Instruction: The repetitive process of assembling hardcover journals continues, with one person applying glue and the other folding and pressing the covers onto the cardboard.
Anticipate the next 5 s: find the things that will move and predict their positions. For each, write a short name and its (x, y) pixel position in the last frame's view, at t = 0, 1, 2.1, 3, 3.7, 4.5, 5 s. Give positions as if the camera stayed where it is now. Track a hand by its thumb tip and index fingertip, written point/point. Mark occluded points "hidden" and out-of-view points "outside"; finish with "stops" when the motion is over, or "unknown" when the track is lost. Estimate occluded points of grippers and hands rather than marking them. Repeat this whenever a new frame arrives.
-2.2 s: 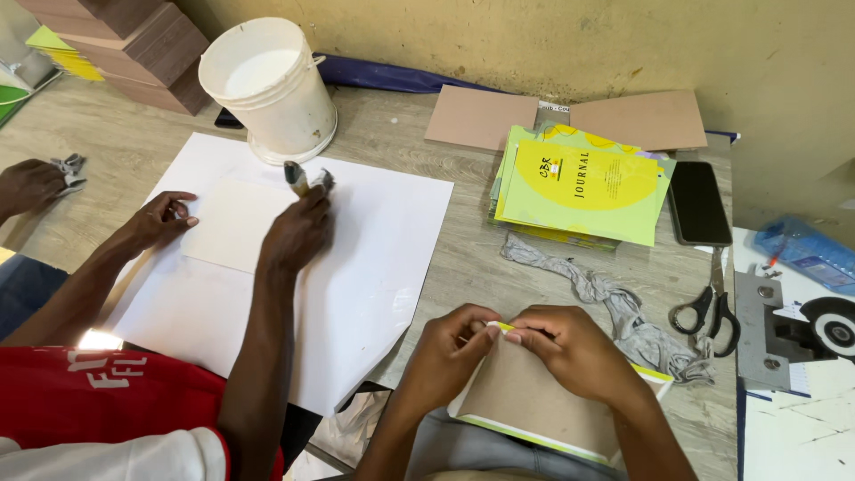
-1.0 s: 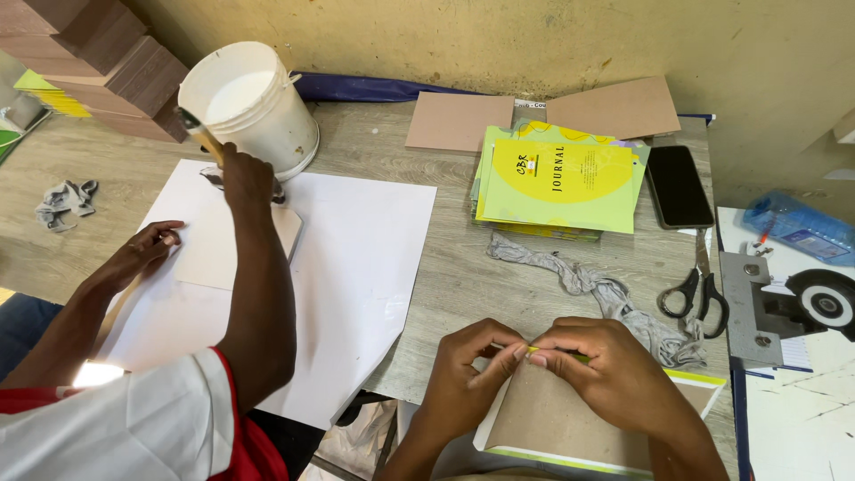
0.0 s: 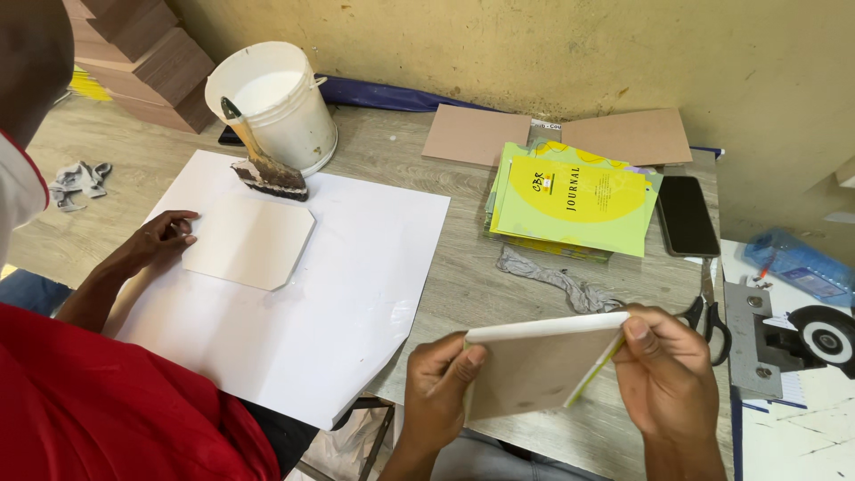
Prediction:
cardboard cover wrapped in green-yellow paper: (537, 367) (484, 414) (503, 383) (509, 367) (503, 380) stops
gray cloth rag: (572, 286) (572, 286) (572, 286) (572, 286) (572, 286) (503, 270) (500, 274)
left hand: (480, 349)/(484, 376) (541, 358)/(521, 374) (490, 307)/(473, 323) (492, 319)/(495, 287) (517, 334)/(523, 296) (505, 343)/(508, 338) (497, 340)/(504, 338)
right hand: (633, 325)/(615, 326) (542, 363)/(544, 356) (576, 310)/(551, 311) (557, 301)/(551, 295) (524, 350)/(540, 317) (529, 314)/(526, 320) (516, 309)/(516, 311)

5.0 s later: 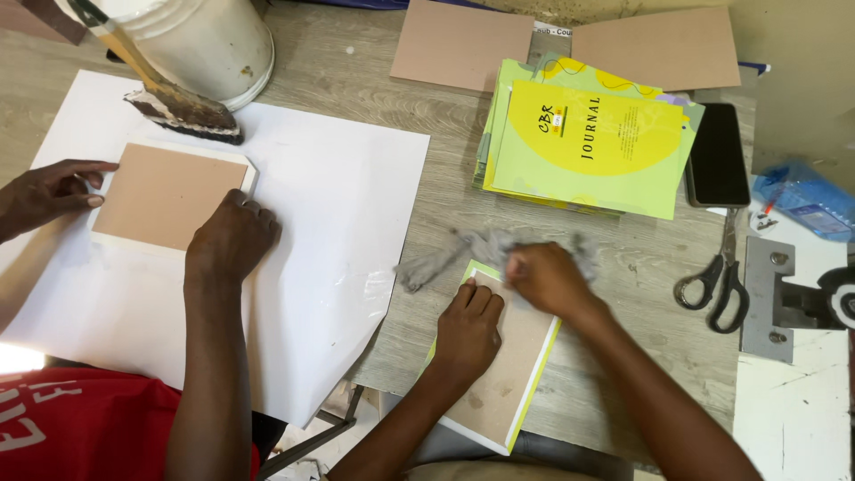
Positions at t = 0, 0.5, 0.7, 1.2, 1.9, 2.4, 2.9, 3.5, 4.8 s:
cardboard cover wrapped in green-yellow paper: (497, 358) (498, 366) (502, 366) (488, 362) (585, 480) outside outside (569, 437) outside
gray cloth rag: (497, 250) (560, 277) (598, 279) (628, 282) stops
left hand: (487, 311)/(496, 309) (479, 314)/(492, 310) (447, 352)/(459, 322) (427, 406)/(424, 393) (506, 416)/(499, 441) (534, 428)/(538, 437) (558, 413)/(547, 423) (488, 438)/(498, 429) (531, 402)/(522, 433)
right hand: (510, 279)/(511, 281) (572, 321)/(568, 326) (617, 320)/(611, 318) (624, 329)/(636, 299) (516, 422)/(514, 420) (543, 426)/(530, 419) (559, 417)/(549, 422) (640, 378)/(629, 370) (538, 426)/(529, 419)

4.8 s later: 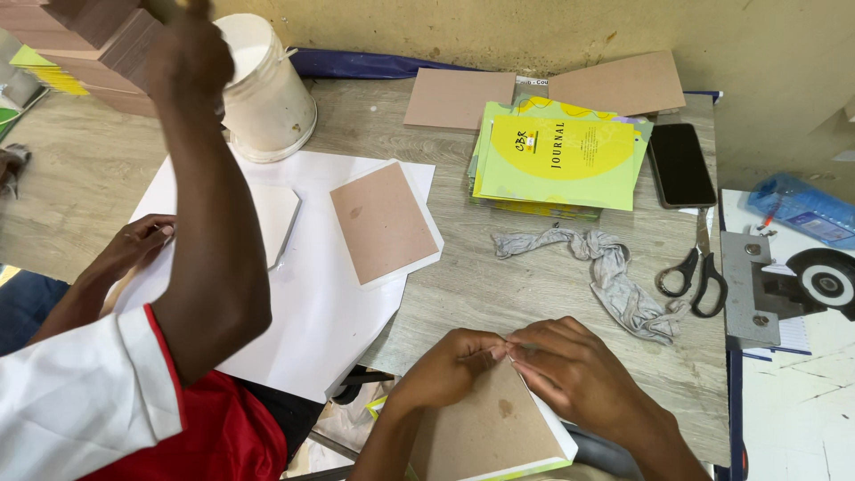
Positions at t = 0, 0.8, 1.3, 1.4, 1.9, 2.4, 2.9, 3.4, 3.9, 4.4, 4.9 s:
cardboard cover wrapped in green-yellow paper: (484, 425) (514, 383) (513, 398) (511, 391) (499, 350) (500, 347) (491, 357) (491, 360) (487, 362) (489, 369) (488, 372)
gray cloth rag: (601, 267) (601, 267) (601, 267) (601, 267) (601, 267) (601, 267) (538, 238) (498, 230) (504, 225) (544, 265) (585, 292)
left hand: (509, 348)/(503, 375) (456, 313)/(462, 334) (483, 348)/(485, 329) (484, 342)/(482, 318) (517, 304)/(492, 268) (516, 303)/(518, 278) (491, 320)/(504, 311) (475, 323)/(500, 310) (476, 329)/(495, 319) (481, 332)/(495, 328) (385, 385)/(399, 385)
right hand: (515, 366)/(506, 359) (581, 335)/(567, 319) (561, 336)/(549, 332) (558, 331)/(546, 329) (521, 320)/(543, 285) (514, 350)/(527, 311) (516, 295)/(512, 278) (514, 295)/(513, 303) (505, 295)/(500, 303) (576, 351)/(579, 358) (654, 320)/(641, 345)

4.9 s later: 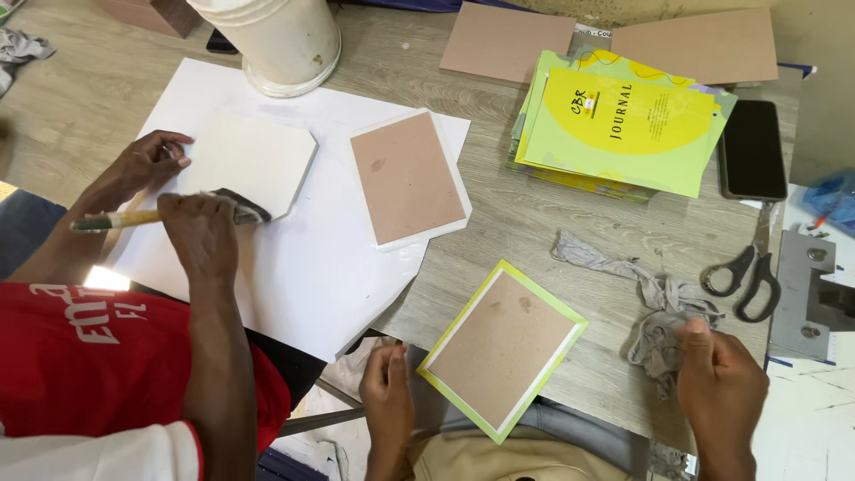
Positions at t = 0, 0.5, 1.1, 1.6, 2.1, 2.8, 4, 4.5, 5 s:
cardboard cover wrapped in green-yellow paper: (502, 351) (492, 350) (606, 169) (612, 139) stops
cardboard cover with white paper flaps: (409, 178) (409, 178) (409, 178) (409, 178) (409, 178) (426, 158) (540, 335) (526, 299) (534, 314)
gray cloth rag: (655, 305) (655, 305) (655, 305) (655, 305) (655, 305) (684, 265) (708, 259) stops
left hand: (394, 353)/(408, 354) (399, 333)/(415, 355) (327, 238)/(356, 230) (319, 232)/(345, 228) (329, 201)/(337, 199) (409, 181)/(399, 177) (496, 286)/(511, 257) (528, 278)/(542, 235) (547, 294)/(570, 277)
right hand: (696, 321)/(673, 343) (559, 332)/(566, 361) (678, 224)/(665, 262) (639, 288)/(620, 287) (592, 312)/(585, 301) (651, 282)/(650, 277) (590, 313)/(593, 292) (573, 288)/(594, 265) (656, 288)/(652, 275)

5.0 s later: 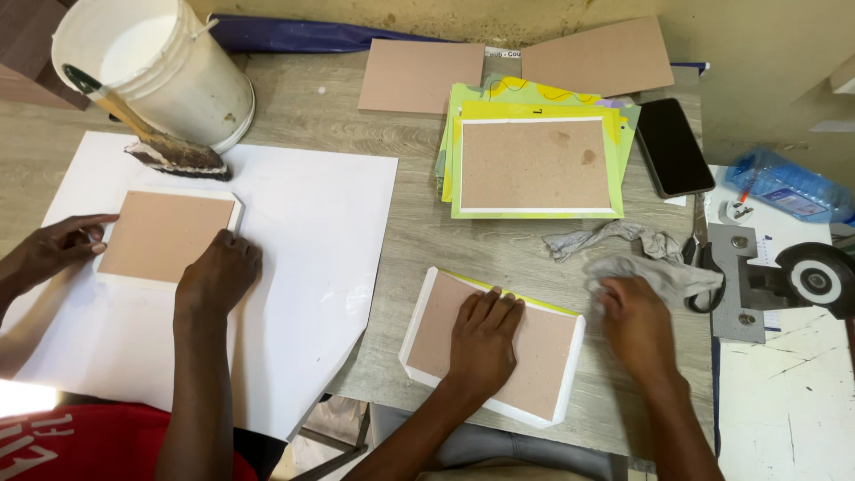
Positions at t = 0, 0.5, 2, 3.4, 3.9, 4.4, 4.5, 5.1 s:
cardboard cover with white paper flaps: (492, 347) (487, 343) (480, 335) (492, 355) (516, 366) (492, 317) (491, 322) (518, 406)
gray cloth rag: (641, 267) (592, 258) (536, 246) (637, 294) (657, 315) stops
left hand: (502, 324)/(521, 304) (498, 323)/(507, 288) (490, 320)/(473, 291) (525, 402)/(498, 328) (529, 407)/(501, 335) (461, 364)/(462, 338) (457, 361)/(459, 338) (478, 368)/(492, 364)
right hand: (605, 298)/(600, 285) (577, 316)/(567, 329) (482, 279)/(472, 279) (538, 286)/(542, 308) (586, 376)/(565, 368) (592, 372)/(600, 388) (589, 391)/(591, 393) (547, 370)/(546, 362)

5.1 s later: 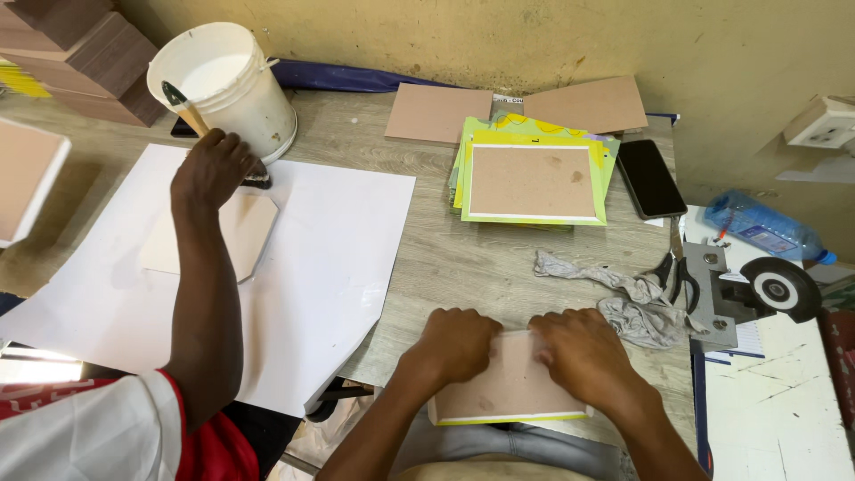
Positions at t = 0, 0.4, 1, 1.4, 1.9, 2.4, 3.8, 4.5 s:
cardboard cover with white paper flaps: (512, 378) (500, 347) (494, 354) (492, 354) (494, 349) (499, 350) (508, 361) (547, 380)
gray cloth rag: (631, 299) (631, 299) (614, 286) (574, 259) (574, 254) (572, 257) (606, 295) (606, 295)
left hand: (478, 348)/(489, 348) (455, 304)/(456, 287) (496, 330)/(514, 308) (489, 332)/(502, 319) (498, 326)/(501, 293) (495, 324)/(471, 293) (437, 319)/(432, 289) (484, 323)/(485, 327)
right hand: (538, 355)/(537, 348) (538, 327)/(545, 305) (544, 280)/(542, 265) (565, 322)/(558, 339) (552, 316)/(546, 325) (535, 317)/(533, 324) (463, 293)/(458, 301) (501, 326)/(491, 337)

